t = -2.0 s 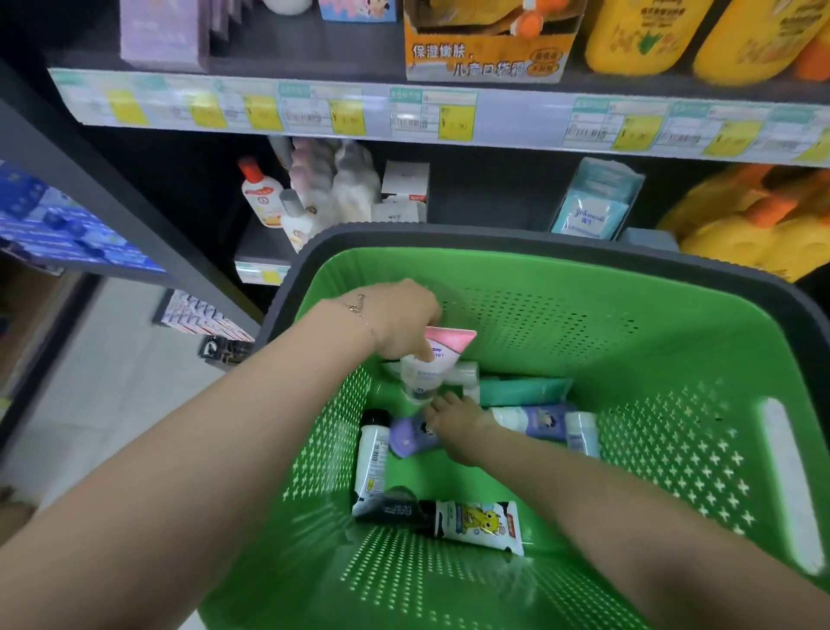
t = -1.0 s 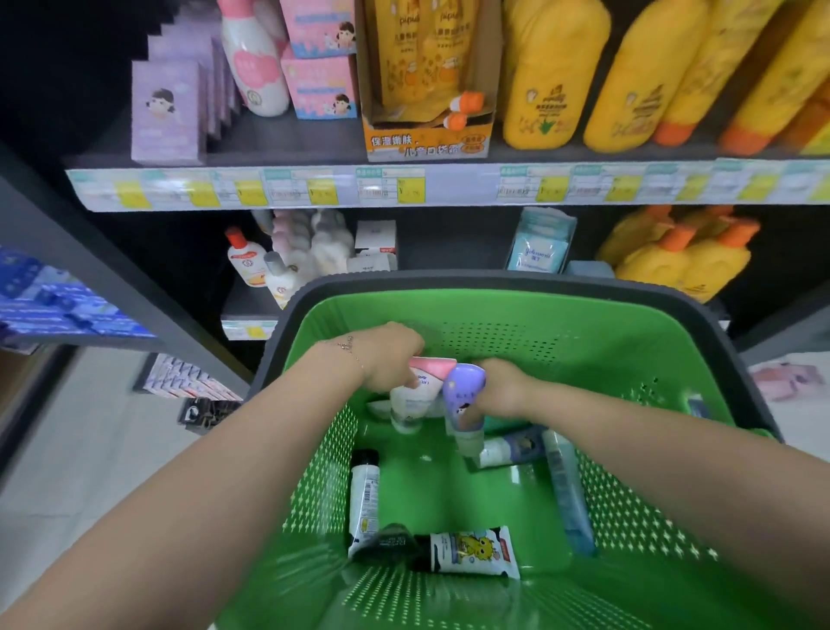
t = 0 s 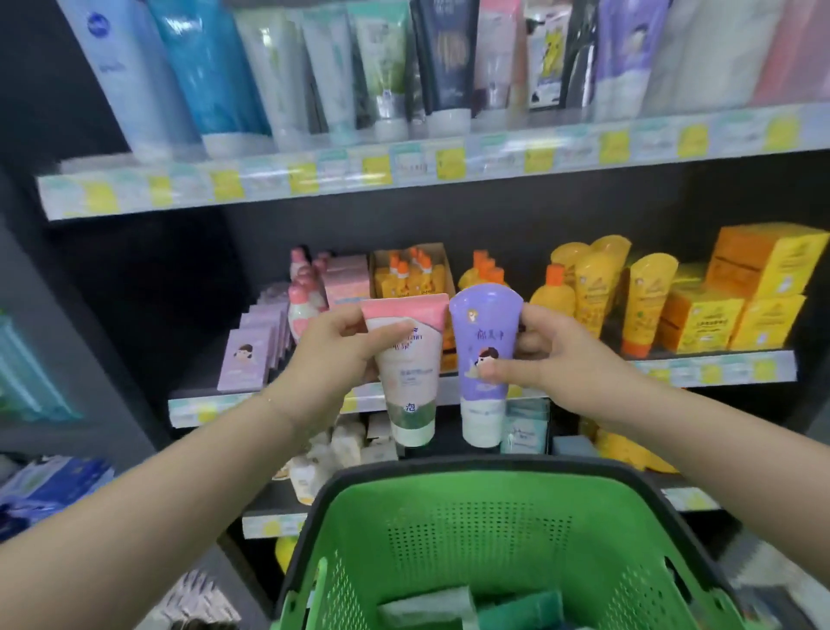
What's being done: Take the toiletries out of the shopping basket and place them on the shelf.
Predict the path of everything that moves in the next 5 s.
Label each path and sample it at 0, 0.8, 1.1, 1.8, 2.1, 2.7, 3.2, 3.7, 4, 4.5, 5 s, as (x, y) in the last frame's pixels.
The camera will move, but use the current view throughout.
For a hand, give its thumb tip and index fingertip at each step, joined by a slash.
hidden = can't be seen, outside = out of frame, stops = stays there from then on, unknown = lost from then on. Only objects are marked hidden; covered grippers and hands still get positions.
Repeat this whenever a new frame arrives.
pink face wash tube: (409, 369) (416, 207) (408, 178) (603, 30) outside outside outside outside outside outside outside
purple cartoon tube: (484, 364) (493, 213) (505, 167) (676, 39) outside (693, 1) (651, 34) (651, 41) (654, 43) (653, 48) (656, 28)
left hand: (408, 328)/(411, 319) (417, 140)/(417, 133) (407, 107)/(408, 97) outside outside outside outside outside outside outside outside
right hand: (477, 372)/(473, 328) (485, 202)/(486, 163) (496, 148)/(500, 114) (683, 16)/outside outside outside (658, 26)/outside (660, 15)/outside (643, 50)/outside (646, 45)/outside (620, 22)/outside

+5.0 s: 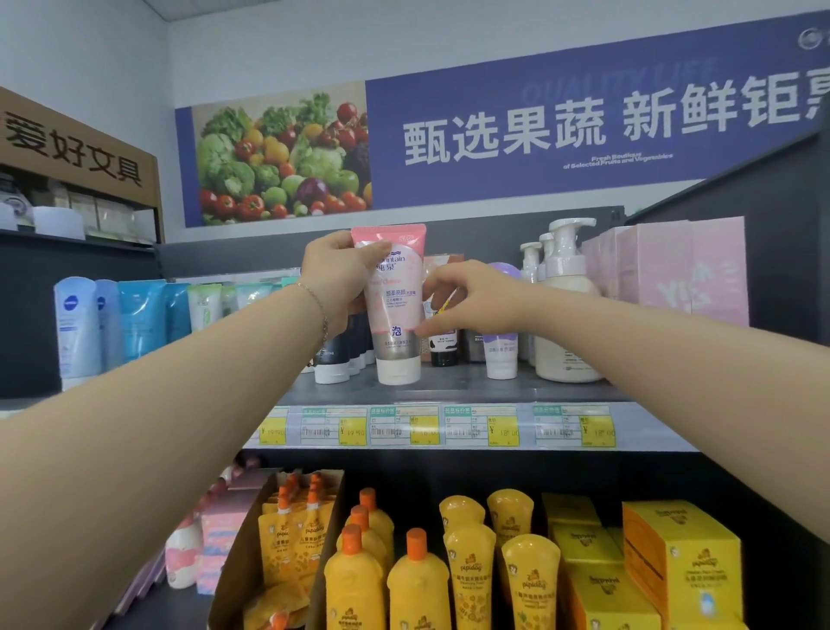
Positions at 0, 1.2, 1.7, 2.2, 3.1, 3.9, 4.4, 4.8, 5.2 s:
pink face wash tube: (394, 303) (386, 304) (386, 308) (383, 305) (365, 298) (304, 342) hidden hidden hidden
left hand: (391, 246)/(389, 242) (376, 332)/(377, 308) (381, 331)/(389, 307) (401, 330)/(395, 319) (398, 337)/(401, 318) (268, 524)/(286, 485) outside outside outside
right hand: (410, 329)/(417, 302) (396, 304)/(408, 305) (396, 310)/(410, 312) (404, 315)/(405, 311) (404, 327)/(401, 324) (265, 499)/(290, 493) outside outside outside

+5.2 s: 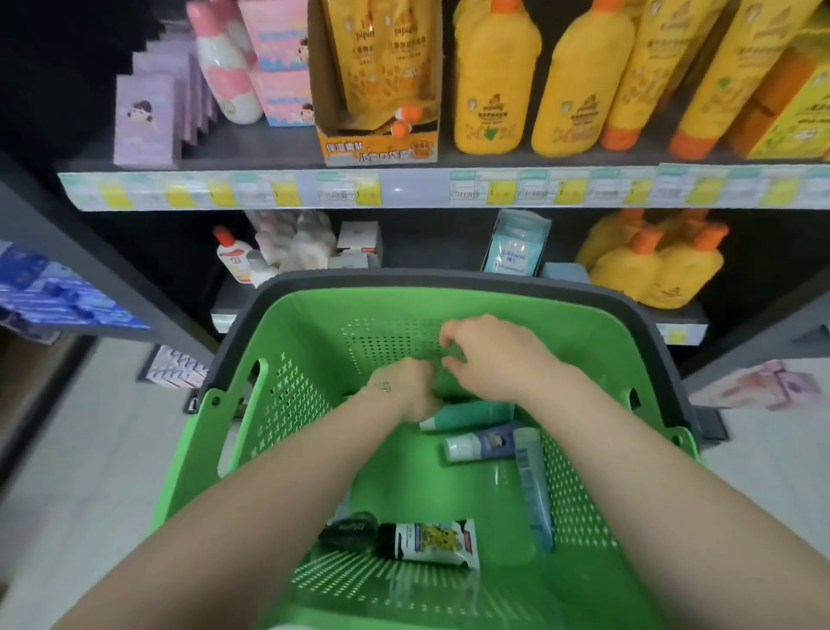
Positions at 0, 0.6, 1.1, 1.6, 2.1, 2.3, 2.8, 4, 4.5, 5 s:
purple cartoon tube: (482, 444) (482, 444) (482, 448) (420, 407) (393, 382) (403, 373) (405, 375) (398, 368) (383, 301) (378, 38)
green face wash tube: (468, 416) (468, 416) (468, 416) (468, 416) (468, 416) (451, 415) (458, 427) (461, 392) (473, 308) (507, 73)
left hand: (437, 397)/(430, 386) (475, 450)/(461, 439) (452, 465)/(451, 460) (380, 427)/(397, 387) (391, 415)/(395, 392) (413, 413)/(414, 386) (419, 408)/(418, 383) (418, 399)/(409, 374) (400, 324)/(399, 296) (402, 105)/(396, 22)
right hand: (443, 354)/(442, 345) (450, 346)/(448, 339) (448, 345)/(446, 334) (463, 346)/(449, 339) (481, 404)/(488, 412) (468, 399)/(466, 412) (473, 405)/(472, 419) (455, 400)/(463, 362) (473, 315)/(476, 265) (504, 45)/outside

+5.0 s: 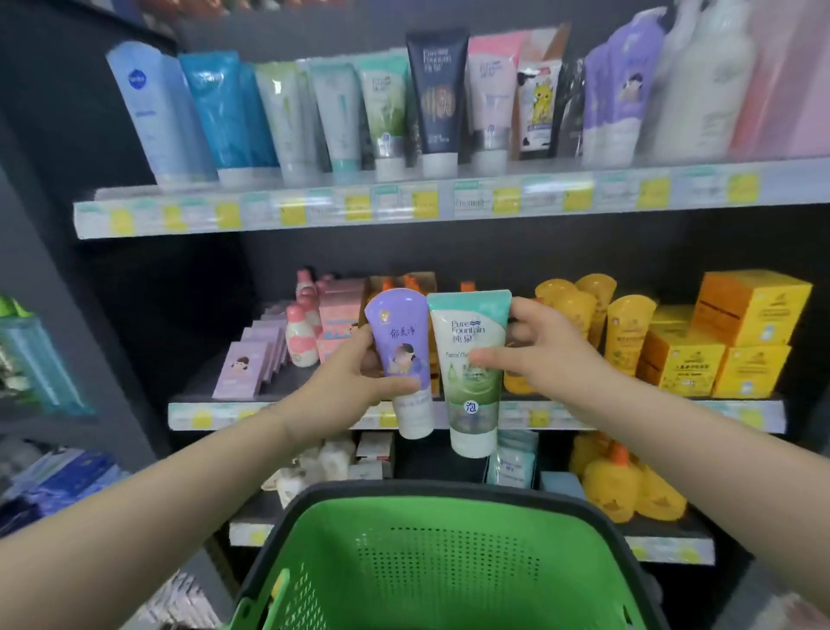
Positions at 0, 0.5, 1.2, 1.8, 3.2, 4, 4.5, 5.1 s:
purple cartoon tube: (405, 361) (388, 227) (374, 114) (303, 73) (295, 95) (308, 100) (309, 92) (309, 84)
green face wash tube: (471, 372) (452, 239) (449, 116) (384, 82) (378, 112) (384, 118) (378, 114) (383, 106)
left hand: (416, 384)/(413, 344) (404, 247)/(403, 211) (388, 129)/(379, 102) (311, 86)/(303, 72) (304, 98)/(298, 91) (318, 104)/(313, 91) (321, 95)/(312, 80) (324, 92)/(311, 68)
right hand: (468, 359)/(471, 319) (451, 206)/(452, 170) (450, 76)/outside (382, 50)/outside (376, 74)/(360, 25) (388, 80)/(381, 45) (371, 47)/(360, 40) (343, 93)/(342, 73)

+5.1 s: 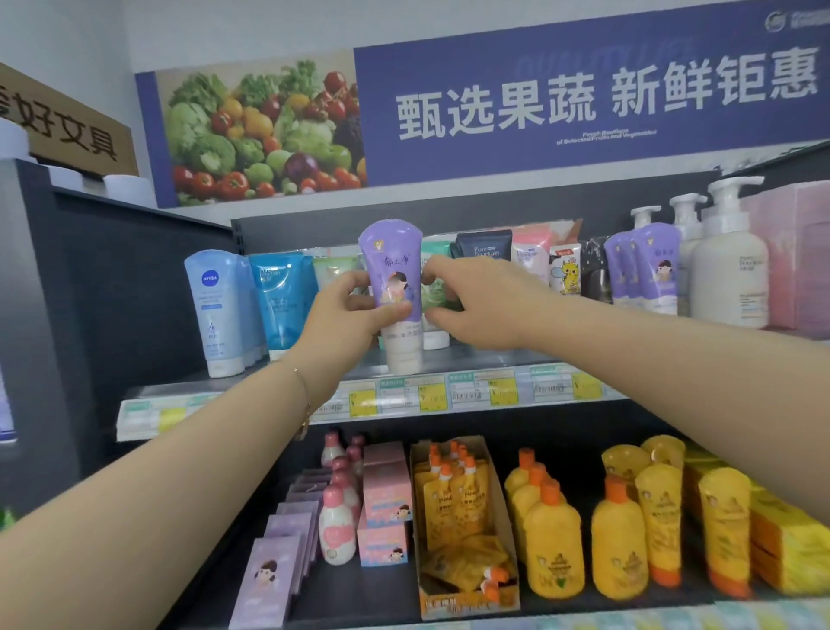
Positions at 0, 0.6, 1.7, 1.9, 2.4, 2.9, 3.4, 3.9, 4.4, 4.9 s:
purple cartoon tube: (396, 295) (540, 271) (676, 275) (678, 277) (692, 270) (692, 270) (692, 270) hidden hidden hidden
left hand: (411, 302)/(396, 280) (551, 282)/(543, 260) (692, 280)/(661, 274) (696, 279)/(659, 274) (670, 294)/(668, 280) (613, 397)/(611, 375) (518, 565)/(507, 533) outside outside outside
right hand: (427, 302)/(422, 281) (537, 292)/(548, 272) (679, 285)/(682, 278) (684, 287)/(686, 284) (696, 285)/(694, 278) (617, 381)/(611, 368) (548, 532)/(553, 523) outside outside outside

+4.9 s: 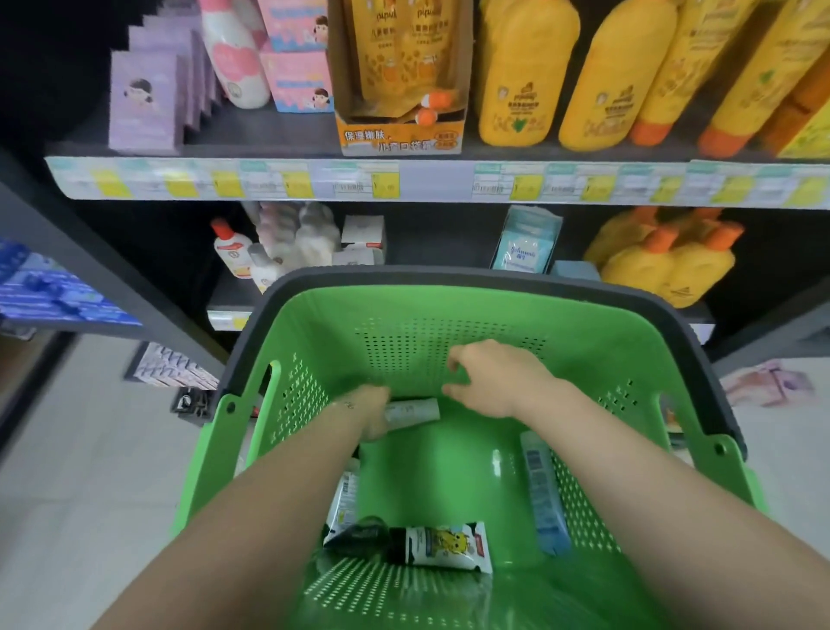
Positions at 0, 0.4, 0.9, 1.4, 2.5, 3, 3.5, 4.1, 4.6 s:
white and pale green tube: (409, 413) (404, 408) (407, 407) (413, 416) (380, 405) (391, 420) (381, 418) (386, 399) (424, 370)
cow-print tube with black cap: (441, 546) (441, 546) (441, 546) (441, 546) (441, 546) (441, 546) (449, 541) (438, 417) (496, 361)
left hand: (387, 421)/(390, 403) (368, 440)/(380, 421) (369, 439)/(370, 413) (387, 454)/(369, 425) (390, 394)/(400, 377) (411, 405)/(419, 393) (392, 405)/(396, 396) (391, 386)/(389, 379) (407, 342)/(385, 332)
right hand: (441, 387)/(449, 367) (448, 383)/(456, 365) (453, 381)/(461, 362) (450, 381)/(458, 358) (470, 470)/(478, 468) (463, 546)/(459, 518) (466, 553)/(476, 527) (453, 421)/(451, 406) (492, 364)/(494, 336)

